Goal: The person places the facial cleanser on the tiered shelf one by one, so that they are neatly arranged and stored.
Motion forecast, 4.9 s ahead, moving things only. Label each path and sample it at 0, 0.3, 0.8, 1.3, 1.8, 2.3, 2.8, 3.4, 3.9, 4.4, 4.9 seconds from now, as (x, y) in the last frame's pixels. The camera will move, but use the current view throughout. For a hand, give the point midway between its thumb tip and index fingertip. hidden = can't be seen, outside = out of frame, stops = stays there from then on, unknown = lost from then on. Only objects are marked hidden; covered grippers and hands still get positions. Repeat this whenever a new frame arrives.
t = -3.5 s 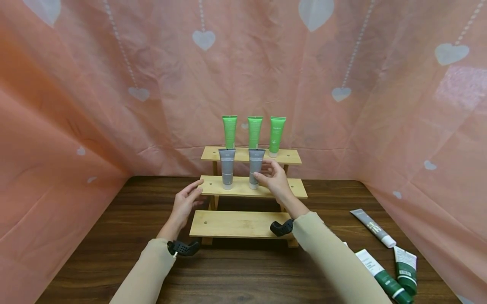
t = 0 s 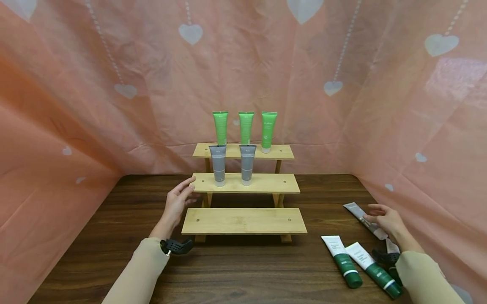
gray tube with pale lettering: (364, 220) (364, 220) (364, 219) (363, 219) (363, 211) (358, 206) (350, 201) (343, 197) (335, 191) (324, 180) (302, 169)
right hand: (369, 211) (370, 213) (368, 216) (366, 217) (366, 211) (361, 204) (354, 197) (347, 194) (342, 189) (335, 181) (311, 169)

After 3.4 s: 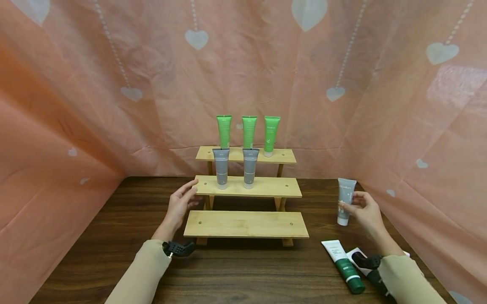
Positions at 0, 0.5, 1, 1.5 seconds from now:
gray tube with pale lettering: (345, 201) (338, 195) (328, 185) (307, 174)
right hand: (349, 198) (344, 194) (337, 185) (313, 173)

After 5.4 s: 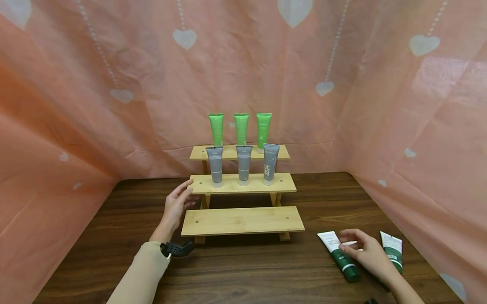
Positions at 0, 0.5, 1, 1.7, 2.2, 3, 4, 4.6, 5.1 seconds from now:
white and dark green tube: (339, 255) (338, 254) (336, 253) (332, 250) (333, 241) (329, 220) (283, 208) (252, 204) (231, 206)
right hand: (343, 239) (349, 251) (340, 252) (336, 248) (337, 236) (336, 217) (292, 205) (260, 201) (239, 202)

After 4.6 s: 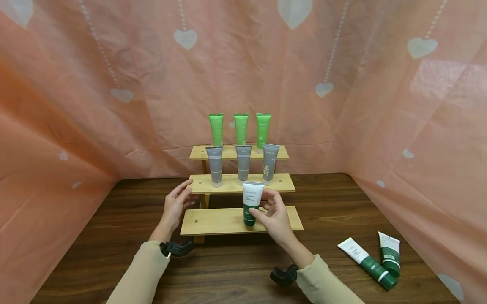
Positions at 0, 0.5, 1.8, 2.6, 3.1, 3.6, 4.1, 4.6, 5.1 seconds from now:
white and dark green tube: (251, 203) (231, 206) (217, 207) stops
right hand: (259, 201) (238, 202) (231, 209) (273, 214) (299, 219) (326, 226) (351, 233) (359, 244) (359, 251)

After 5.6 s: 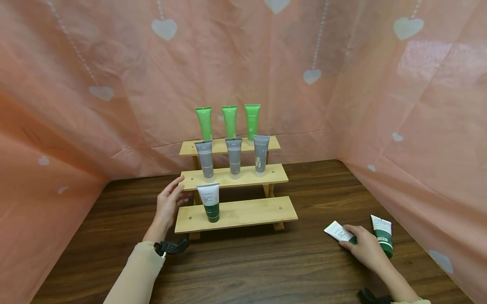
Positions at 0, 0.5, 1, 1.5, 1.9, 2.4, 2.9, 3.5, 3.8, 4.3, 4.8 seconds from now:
white and dark green tube: (351, 240) (349, 239) (343, 232) (338, 225) (333, 220) (327, 212) (314, 206) (294, 197) (278, 197) (253, 199) (243, 199)
right hand: (347, 235) (346, 235) (340, 227) (338, 218) (336, 212) (333, 206) (321, 200) (302, 193) (285, 191) (260, 193) (250, 193)

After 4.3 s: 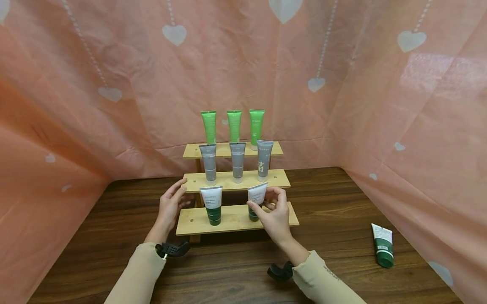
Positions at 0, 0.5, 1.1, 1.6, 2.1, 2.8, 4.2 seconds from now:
white and dark green tube: (256, 203) (246, 202) stops
right hand: (263, 197) (252, 196) (249, 196) (250, 197) (264, 200) (297, 204) (352, 220)

